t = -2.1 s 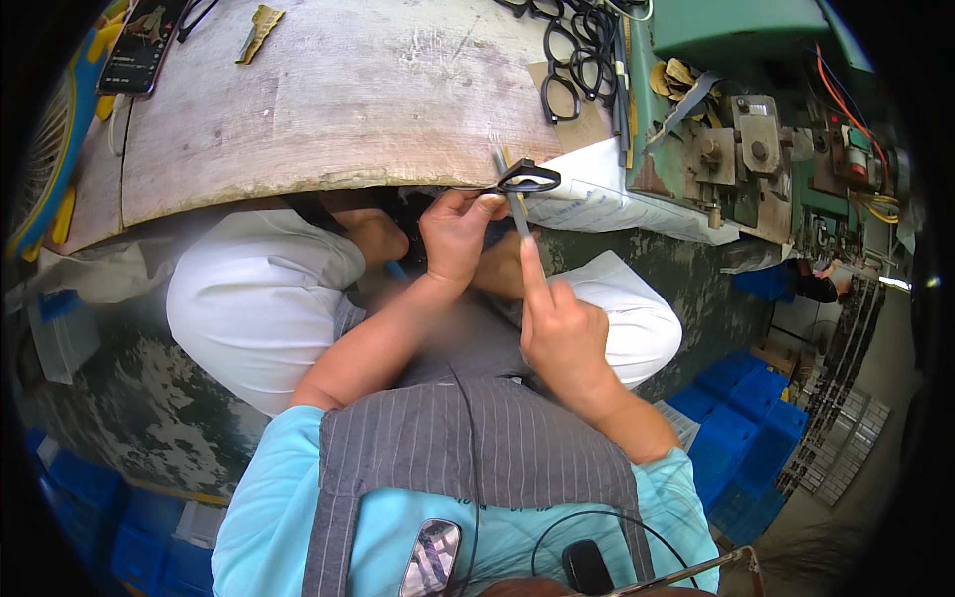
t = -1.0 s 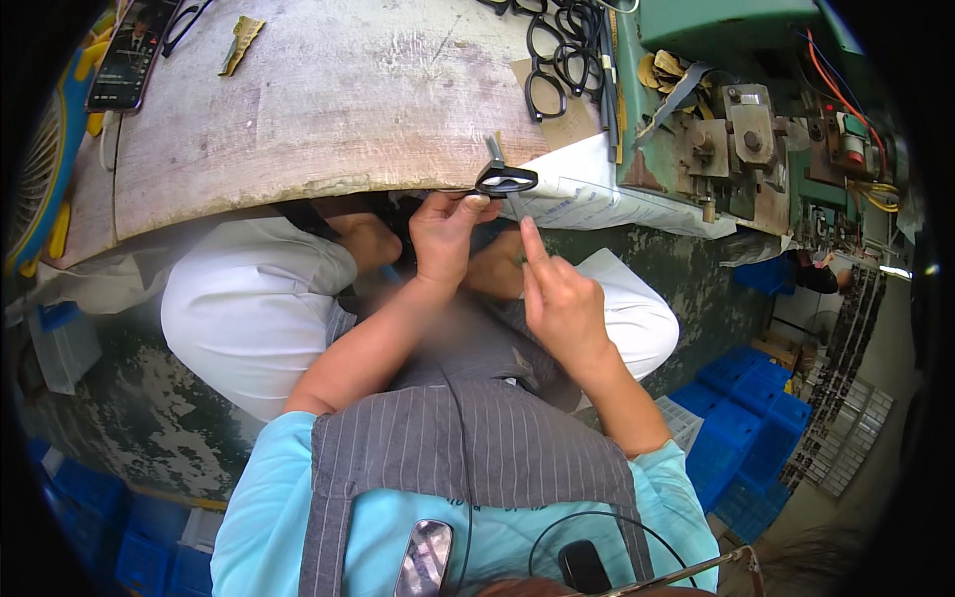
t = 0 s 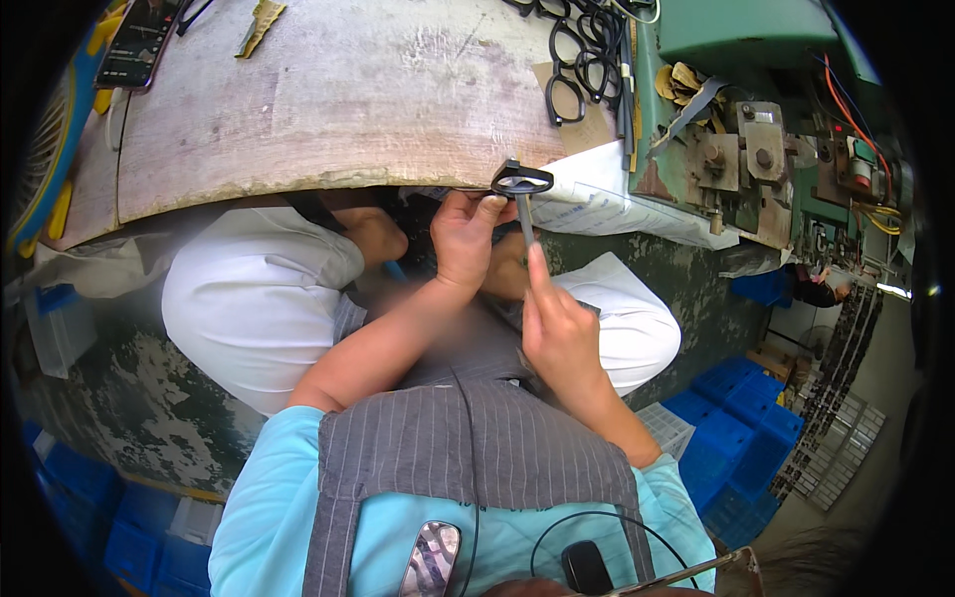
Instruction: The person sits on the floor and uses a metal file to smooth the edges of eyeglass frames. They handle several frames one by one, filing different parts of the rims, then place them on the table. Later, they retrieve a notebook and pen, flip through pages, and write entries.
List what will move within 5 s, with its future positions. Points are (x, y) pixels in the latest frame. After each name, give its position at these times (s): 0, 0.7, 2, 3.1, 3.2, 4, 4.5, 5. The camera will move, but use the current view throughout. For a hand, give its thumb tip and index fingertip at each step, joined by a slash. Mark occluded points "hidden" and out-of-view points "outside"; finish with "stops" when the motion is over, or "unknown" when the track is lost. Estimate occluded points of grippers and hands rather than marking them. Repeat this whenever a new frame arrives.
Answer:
flat metal file: (530, 239) (532, 231) (542, 259) (534, 245) (535, 252) (561, 228) (544, 250) (532, 245)
black eyeglass frame: (518, 184) (518, 185) (523, 188) (519, 185) (520, 187) (491, 185) (492, 187) (501, 186)
right hand: (529, 285)/(535, 232) (528, 285)/(534, 230) (535, 304)/(544, 251) (532, 286)/(539, 233) (530, 291)/(536, 238) (581, 263)/(548, 231) (548, 304)/(559, 252) (535, 309)/(541, 257)

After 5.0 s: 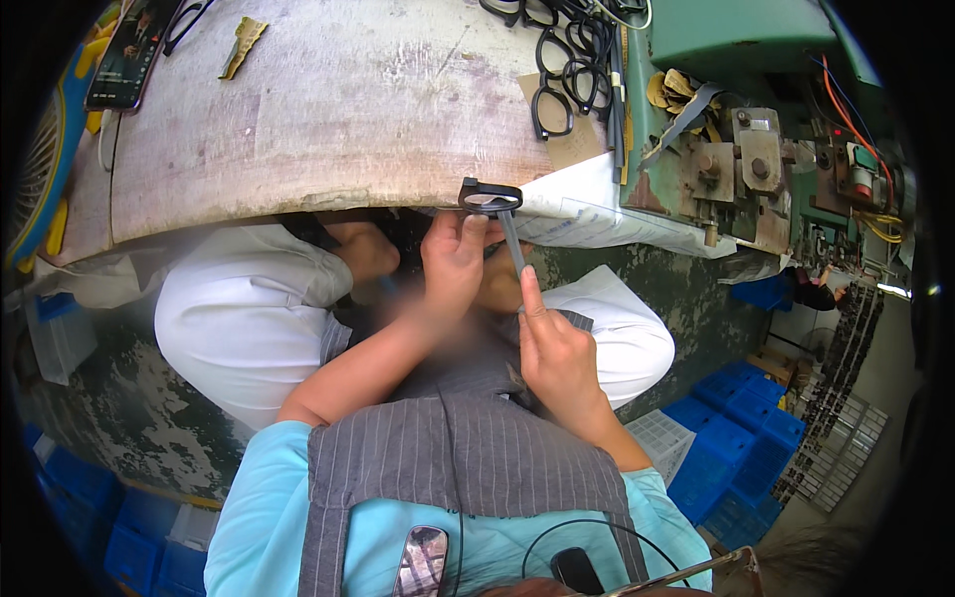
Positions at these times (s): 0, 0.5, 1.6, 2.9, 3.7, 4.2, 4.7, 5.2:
flat metal file: (519, 263) (523, 272) (518, 259) (522, 246) (556, 227) (541, 227) (535, 223) (565, 226)
black eyeglass frame: (489, 201) (497, 201) (497, 197) (501, 198) (482, 200) (454, 214) (472, 276) hidden
left hand: (477, 215)/(483, 207) (481, 212)/(487, 207) (482, 211)/(487, 206) (485, 212)/(487, 209) (472, 211)/(481, 210) (454, 233)/(474, 249) (439, 273)/(437, 259) (525, 148)/(526, 127)
right hand: (524, 326)/(528, 275) (522, 328)/(527, 278) (519, 319)/(527, 267) (517, 314)/(531, 260) (548, 278)/(563, 228) (533, 273)/(549, 230) (524, 271)/(547, 229) (546, 262)/(579, 230)

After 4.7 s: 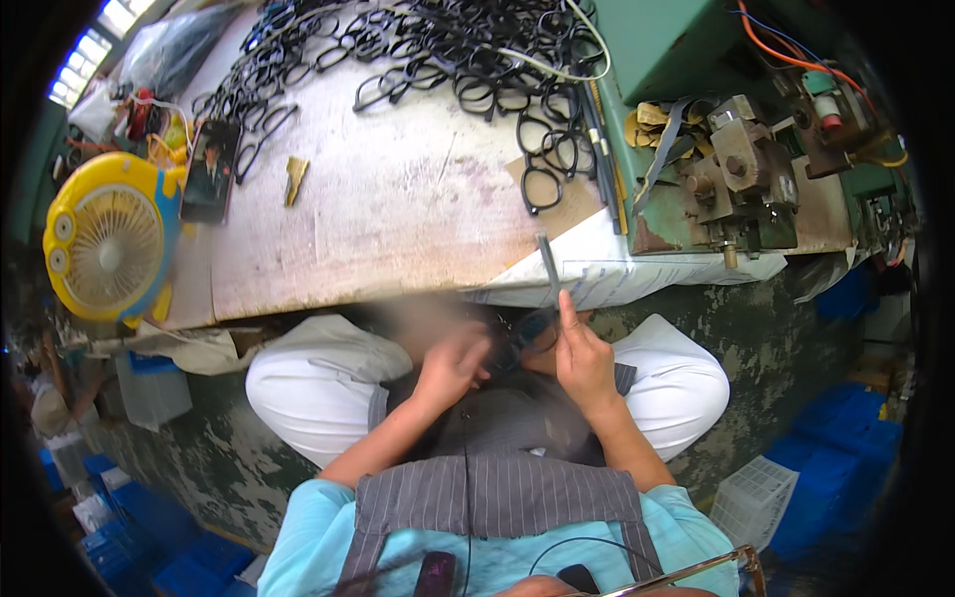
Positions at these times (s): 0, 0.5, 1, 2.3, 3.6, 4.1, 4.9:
flat metal file: (557, 288) (582, 285) (578, 292) (540, 303) (542, 294) (547, 302) (536, 331)
black eyeglass frame: (536, 161) (536, 161) (440, 231) (465, 316) (483, 289) (477, 283) (506, 282)
left hand: (484, 343)/(484, 332) (528, 224)/(524, 205) (398, 261)/(407, 262) (484, 334)/(504, 340) (471, 301)/(490, 315) (467, 294)/(488, 314) (486, 289)/(495, 294)
right hand: (557, 333)/(566, 291) (573, 322)/(593, 286) (568, 325)/(587, 287) (522, 328)/(524, 332) (537, 313)/(527, 321) (547, 335)/(549, 306) (548, 375)/(539, 322)

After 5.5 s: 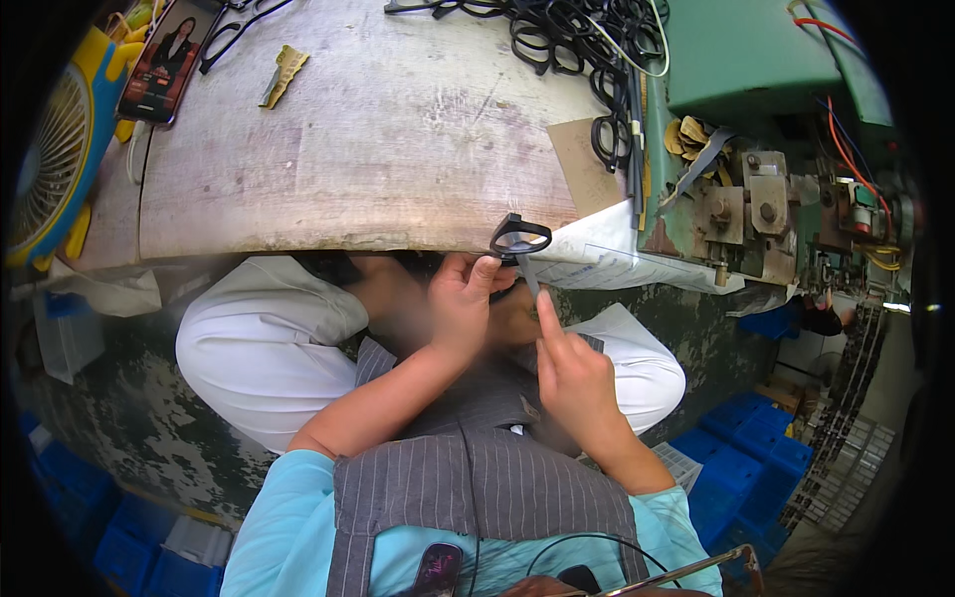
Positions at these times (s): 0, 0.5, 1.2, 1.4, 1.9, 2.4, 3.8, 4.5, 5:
flat metal file: (536, 291) (533, 313) (530, 313) (526, 277) (530, 314) (528, 274) (531, 314) (540, 288) (536, 313)
right hand: (541, 356)/(542, 301) (539, 361)/(535, 309) (532, 357)/(530, 304) (532, 347)/(534, 294) (528, 355)/(531, 302) (531, 338)/(532, 282) (535, 366)/(534, 311) (544, 341)/(549, 288) (533, 360)/(541, 307)

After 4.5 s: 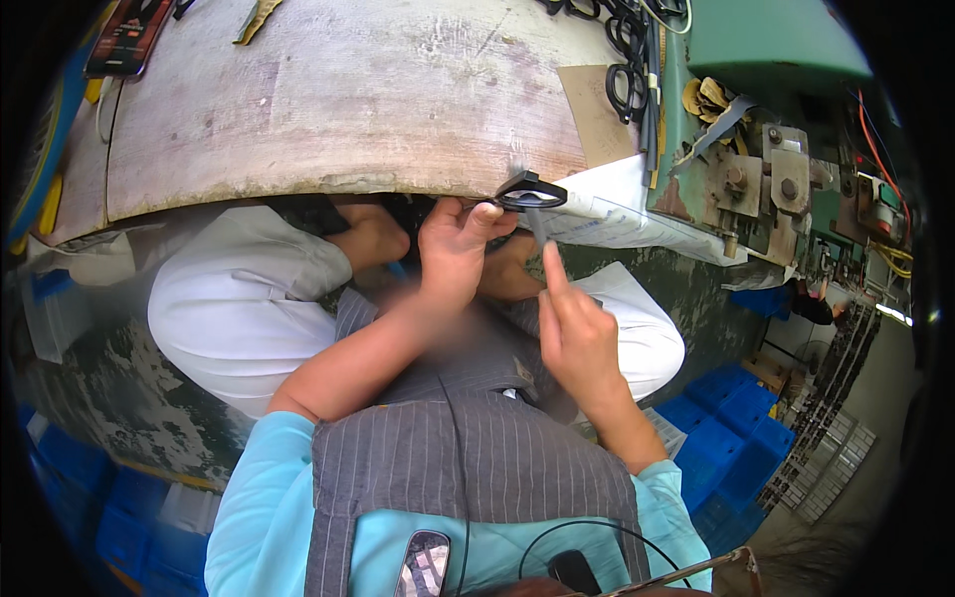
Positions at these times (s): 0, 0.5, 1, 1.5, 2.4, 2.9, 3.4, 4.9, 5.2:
flat metal file: (542, 242) (537, 269) (533, 230) (544, 219) (530, 253) (530, 219) (551, 212) (545, 254) (524, 260)
black eyeglass frame: (527, 196) (524, 197) (520, 194) (515, 190) (510, 192) (513, 193) (509, 188) (481, 192) (485, 193)
left hand: (486, 202)/(491, 195) (488, 203)/(490, 198) (488, 203)/(492, 201) (484, 197)/(493, 204) (480, 202)/(492, 197) (483, 203)/(492, 192) (482, 195)/(492, 195) (466, 198)/(479, 209) (473, 199)/(484, 212)
right hand: (542, 300)/(552, 242) (530, 321)/(544, 263) (536, 302)/(542, 243) (537, 277)/(557, 220) (532, 300)/(540, 241) (524, 285)/(538, 226) (541, 257)/(563, 203) (542, 307)/(559, 248) (532, 327)/(538, 264)

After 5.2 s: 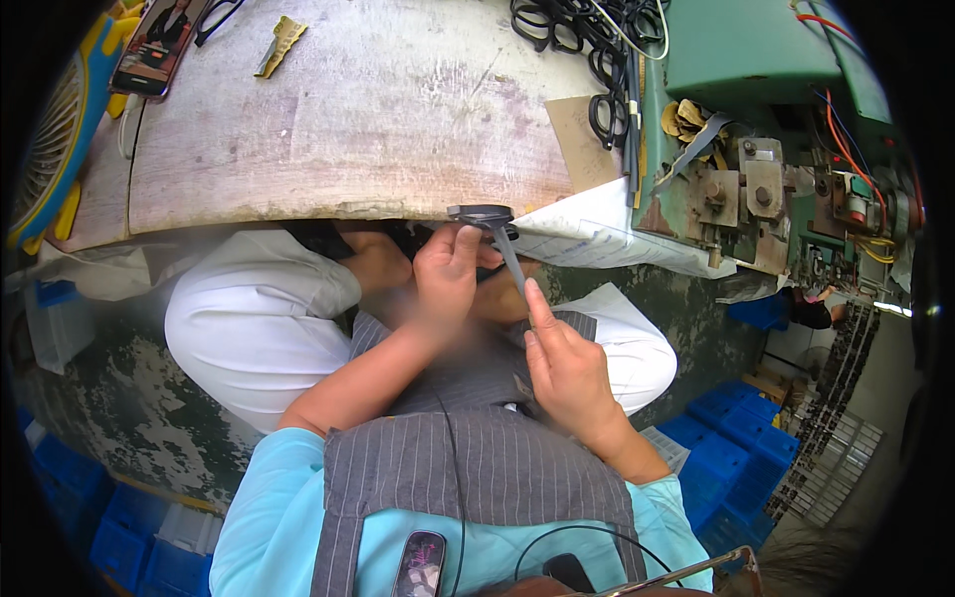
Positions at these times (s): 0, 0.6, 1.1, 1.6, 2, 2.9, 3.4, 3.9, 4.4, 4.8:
flat metal file: (519, 279) (519, 279) (507, 250) (512, 234) (513, 229) (555, 277) (534, 270) (510, 247) (511, 274) (542, 253)
black eyeglass frame: (482, 219) (505, 222) (509, 221) stops
right hand: (528, 341)/(531, 282) (521, 329)/(523, 269) (509, 305)/(513, 244) (516, 292)/(522, 231) (515, 286)/(519, 233) (572, 287)/(541, 266) (537, 311)/(537, 267) (516, 308)/(520, 254) (512, 316)/(520, 265) (528, 306)/(543, 251)

